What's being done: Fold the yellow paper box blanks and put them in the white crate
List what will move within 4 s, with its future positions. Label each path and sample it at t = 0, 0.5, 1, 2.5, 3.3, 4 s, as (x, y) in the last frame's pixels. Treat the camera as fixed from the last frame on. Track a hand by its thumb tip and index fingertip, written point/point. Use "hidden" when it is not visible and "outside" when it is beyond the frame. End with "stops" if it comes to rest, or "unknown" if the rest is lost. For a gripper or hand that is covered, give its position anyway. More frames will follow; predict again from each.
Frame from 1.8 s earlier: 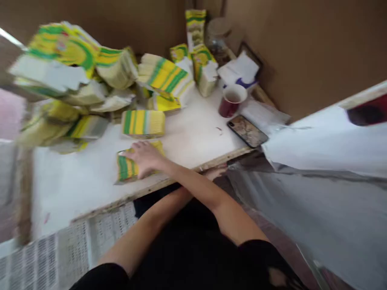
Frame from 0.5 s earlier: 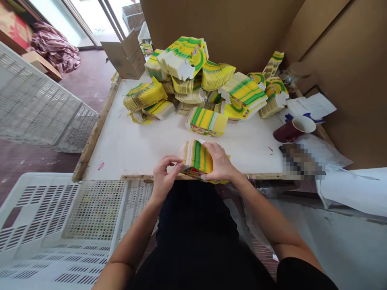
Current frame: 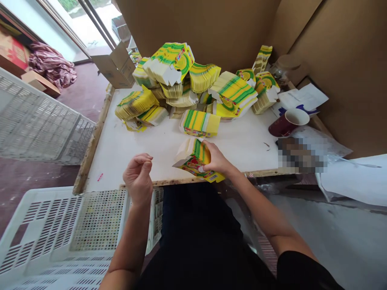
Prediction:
stack of yellow paper box blanks: (197, 160) (206, 150) (205, 151) (181, 146) (177, 146) (177, 153)
left hand: (150, 158)/(148, 162) (133, 156)/(133, 159) (193, 190)/(190, 194) (165, 141)/(177, 137) (161, 143)/(173, 140) (168, 146)/(174, 143)
right hand: (199, 169)/(198, 141) (209, 153)/(203, 138) (208, 156)/(204, 139) (190, 162)/(196, 160) (221, 147)/(218, 151) (264, 191)/(260, 181)

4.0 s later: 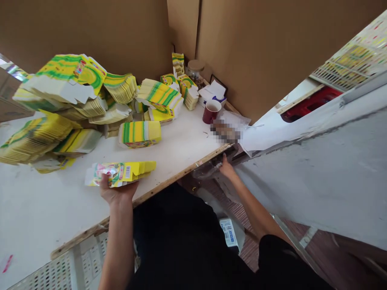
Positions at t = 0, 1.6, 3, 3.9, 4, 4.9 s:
stack of yellow paper box blanks: (121, 173) (147, 167) (136, 176) stops
left hand: (106, 170)/(113, 164) (146, 193)/(130, 160) (94, 176)/(114, 164) (89, 184)/(108, 165) stops

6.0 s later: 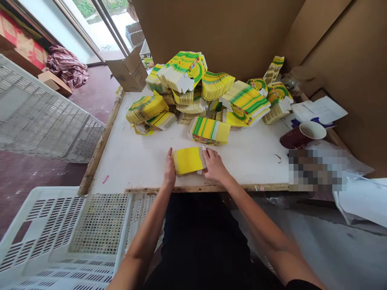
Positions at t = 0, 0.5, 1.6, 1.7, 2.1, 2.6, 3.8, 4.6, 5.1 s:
stack of yellow paper box blanks: (189, 161) (188, 160) (191, 159) (192, 159) (197, 157) (196, 157) (193, 156) (190, 160) (190, 161)
left hand: (168, 153)/(171, 146) (184, 166)/(174, 143) (186, 172)/(186, 149) (186, 172)/(186, 149) (189, 172)/(186, 150) (190, 172)/(185, 151) (194, 169)/(182, 150) (188, 174)/(178, 153) (189, 166)/(178, 153)
right hand: (201, 170)/(199, 146) (200, 168)/(200, 148) (200, 175)/(197, 150) (199, 174)/(196, 150) (220, 166)/(218, 163) (217, 168)/(209, 168) (210, 163)/(206, 160) (202, 169)/(203, 164) (206, 171)/(208, 170)

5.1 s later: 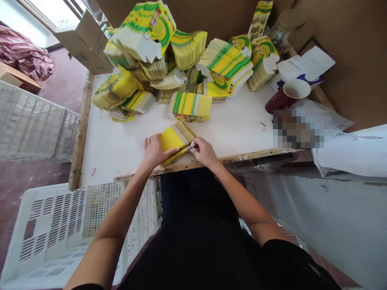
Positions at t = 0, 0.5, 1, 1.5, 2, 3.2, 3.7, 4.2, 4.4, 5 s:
right hand: (192, 150)/(192, 148) (196, 142)/(191, 140) (193, 143)/(190, 143) (182, 149)/(185, 154) (194, 146)/(190, 146) (188, 140)/(189, 140) (187, 144)/(187, 144) (196, 151)/(191, 149) (198, 141)/(189, 140) (192, 140)/(190, 139)

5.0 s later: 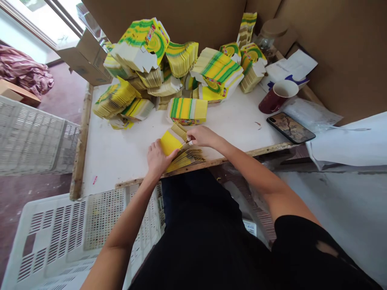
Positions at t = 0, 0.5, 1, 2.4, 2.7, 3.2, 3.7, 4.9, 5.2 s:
right hand: (191, 142)/(188, 142) (183, 143)/(185, 144) (184, 146)/(184, 146) (188, 142)/(187, 139) (183, 144)/(184, 146) (188, 144)/(185, 144) (194, 145)/(187, 144) (180, 148)/(182, 149) (193, 143)/(186, 144)

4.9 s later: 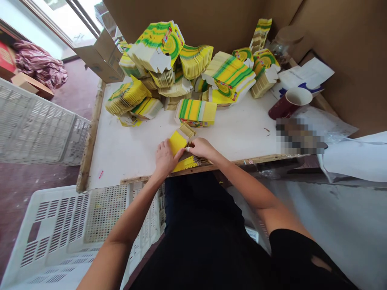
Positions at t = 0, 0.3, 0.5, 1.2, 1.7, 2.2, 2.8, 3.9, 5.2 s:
right hand: (188, 149)/(189, 150) (201, 144)/(193, 145) (210, 156)/(201, 160) (199, 139)/(194, 142) (193, 140)/(193, 138) unknown

